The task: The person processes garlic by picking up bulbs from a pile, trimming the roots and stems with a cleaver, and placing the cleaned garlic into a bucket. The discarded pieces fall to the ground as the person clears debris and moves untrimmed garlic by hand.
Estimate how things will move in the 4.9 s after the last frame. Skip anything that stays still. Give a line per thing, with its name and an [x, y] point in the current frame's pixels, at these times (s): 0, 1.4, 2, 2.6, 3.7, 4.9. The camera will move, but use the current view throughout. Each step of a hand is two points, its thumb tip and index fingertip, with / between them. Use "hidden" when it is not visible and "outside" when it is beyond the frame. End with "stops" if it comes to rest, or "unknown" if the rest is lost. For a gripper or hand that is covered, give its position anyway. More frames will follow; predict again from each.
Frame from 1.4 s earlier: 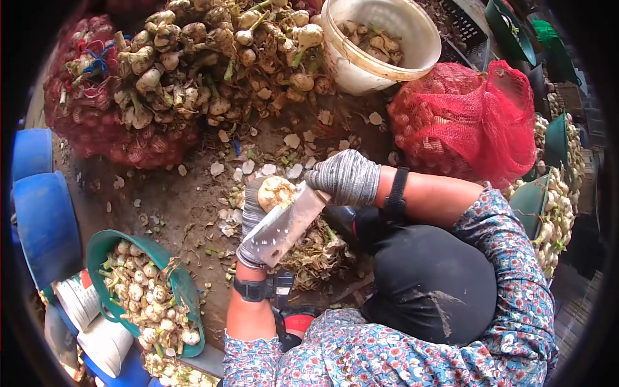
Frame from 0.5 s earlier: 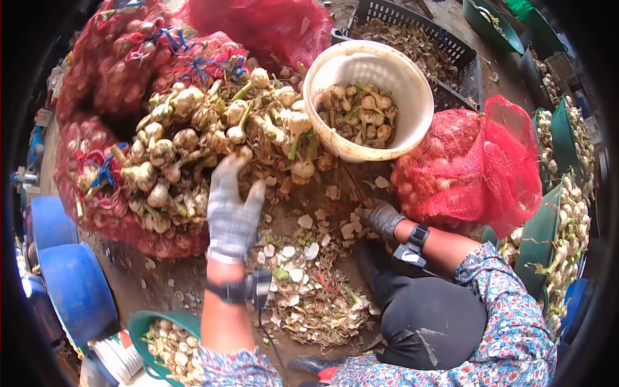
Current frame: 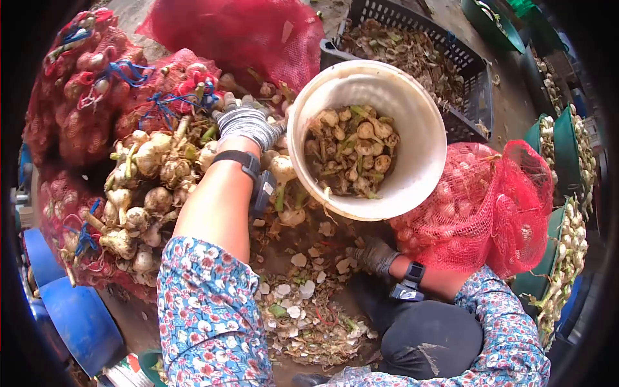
steel cleaver: hidden [327, 270] [315, 284] [278, 363] [299, 376] [285, 348]
garlic bulb: hidden [221, 306] [212, 305] [260, 340] [284, 333] [284, 331]
left hand: [279, 123]/[264, 103] [258, 335]/[240, 329] [224, 298]/[209, 302] [277, 341]/[260, 328] [286, 350]/[289, 335] [297, 335]/[292, 324]
right hand: [347, 249]/[349, 242] [359, 288]/[357, 273] [348, 302]/[343, 287] [321, 345]/[311, 342] [333, 348]/[321, 344] [328, 337]/[316, 330]

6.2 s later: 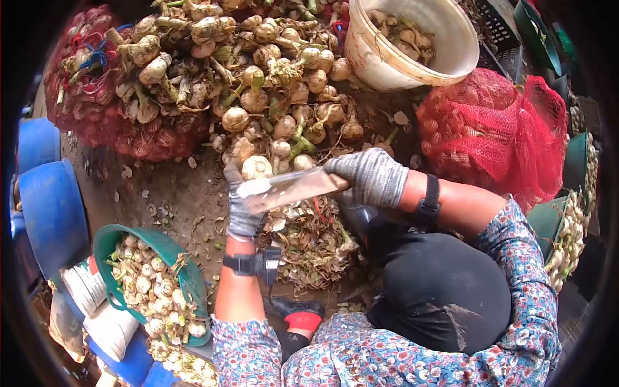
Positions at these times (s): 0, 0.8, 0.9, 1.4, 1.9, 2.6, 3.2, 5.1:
steel cleaver: [288, 190] [307, 156] [293, 209] [293, 214] [280, 139] [329, 129] [326, 143] [303, 165]
garlic bulb: [256, 169] [270, 204] [270, 193] [276, 193] [295, 191] [150, 307] hidden hidden
garlic bulb: [280, 148] [280, 148] [280, 148] [280, 148] [280, 148] [280, 148] [280, 145] [271, 212]
left hand: [231, 164]/[262, 164] [300, 210]/[265, 188] [287, 209]/[268, 196] [292, 213]/[285, 200] [296, 187]/[269, 171] [136, 317]/[140, 288] [284, 155]/[269, 138] [264, 208]/[253, 193]
right hand: [343, 195]/[328, 174] [356, 170]/[351, 156] [351, 196]/[340, 184] [347, 191]/[334, 182] [316, 204]/[311, 178] [361, 163]/[364, 157] [361, 169]/[360, 158] [355, 179]/[347, 166]

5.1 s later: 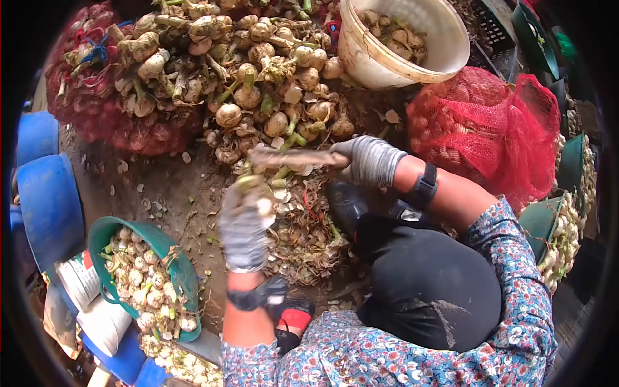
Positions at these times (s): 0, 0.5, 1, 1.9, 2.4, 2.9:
steel cleaver: [292, 159] [310, 136] [299, 191] [304, 202] [283, 143] [281, 188]
garlic bulb: [295, 160] [295, 160] [302, 165] [296, 182] [289, 180] [275, 186]
left hand: [253, 200]/[242, 185] [283, 178]/[269, 164] [303, 173]/[289, 156] [312, 195]/[295, 171] [302, 187]/[254, 162] [290, 191]/[282, 177]
right hand: [343, 173]/[335, 161] [345, 164]/[343, 156] [353, 186]/[342, 176] [343, 171]/[330, 163] [301, 194]/[297, 166] [342, 180]/[334, 172]

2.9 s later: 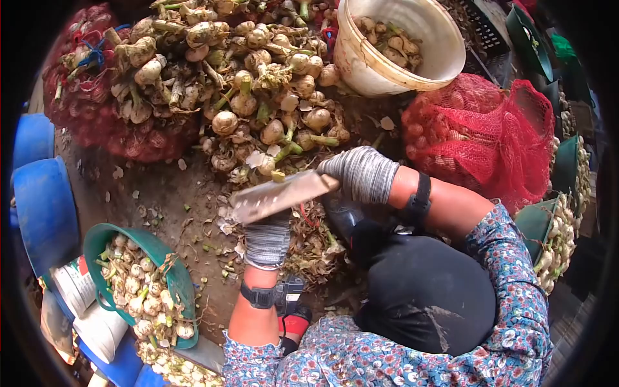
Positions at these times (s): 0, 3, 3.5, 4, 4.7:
steel cleaver: [279, 196] [279, 177] [305, 133] [307, 137] [267, 199]
garlic bulb: hidden [276, 215] [139, 283] hidden hidden
garlic bulb: [224, 123] [224, 123] [224, 123] [224, 122] [275, 201]
left hand: [287, 199]/[279, 185] [297, 228]/[275, 203] [125, 288]/[133, 268] [220, 118]/[202, 126] [269, 202]/[272, 187]
right hand: [339, 188]/[331, 180] [328, 178]/[326, 172] [346, 159]/[337, 142] [339, 163]/[335, 151] [331, 193]/[318, 175]

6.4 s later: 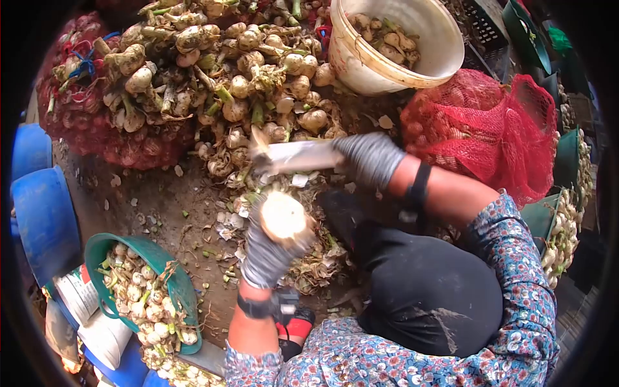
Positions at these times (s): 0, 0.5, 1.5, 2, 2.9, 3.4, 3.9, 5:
steel cleaver: [298, 158] [327, 117] [282, 183] [290, 103] [279, 219] [275, 218] [303, 145] [269, 191]
garlic bulb: [235, 109] [235, 109] [269, 187] [283, 198] [274, 189] [252, 208] [135, 328] hidden
left hand: [307, 226]/[287, 198] [127, 291]/[132, 267] [283, 192]/[279, 173] [292, 228]/[268, 175] [274, 217]/[260, 200] [276, 225]/[261, 200] [134, 332]/[128, 314] [258, 195]/[256, 182]
right hand: [345, 171]/[340, 160] [352, 150]/[357, 140] [340, 176]/[330, 165] [305, 157]/[304, 166] [339, 195]/[331, 186] [340, 203]/[326, 189] [347, 164]/[347, 154] [323, 189]/[318, 178]

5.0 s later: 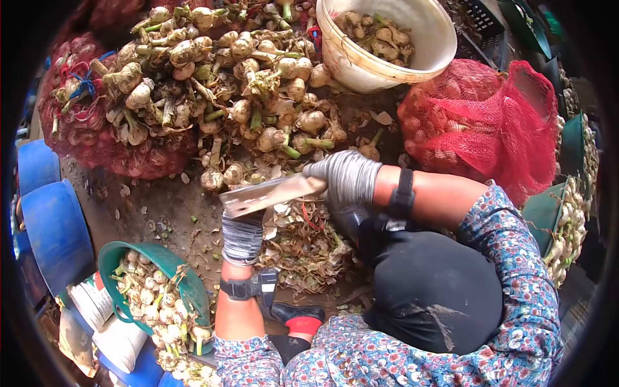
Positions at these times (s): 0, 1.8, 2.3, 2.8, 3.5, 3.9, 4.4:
steel cleaver: [269, 194] [319, 152] [299, 158] [294, 165] [243, 146] [279, 135] [276, 231]
garlic bulb: [246, 200] [270, 229] hidden hidden hidden hidden hidden
garlic bulb: [212, 179] [212, 179] [212, 179] [205, 165] [273, 198] [270, 189] [281, 187]
left hand: [259, 199]/[257, 186] [285, 236]/[254, 214] [170, 241]/[174, 225] [217, 166]/[199, 163] [296, 206]/[276, 174] [284, 213]/[265, 170] [253, 231]/[262, 217]
right hand: [321, 190]/[316, 179] [357, 165]/[350, 152] [338, 171]/[336, 158] [337, 175]/[332, 161] [282, 193]/[287, 174] [295, 172]/[307, 179] [333, 202]/[328, 197]

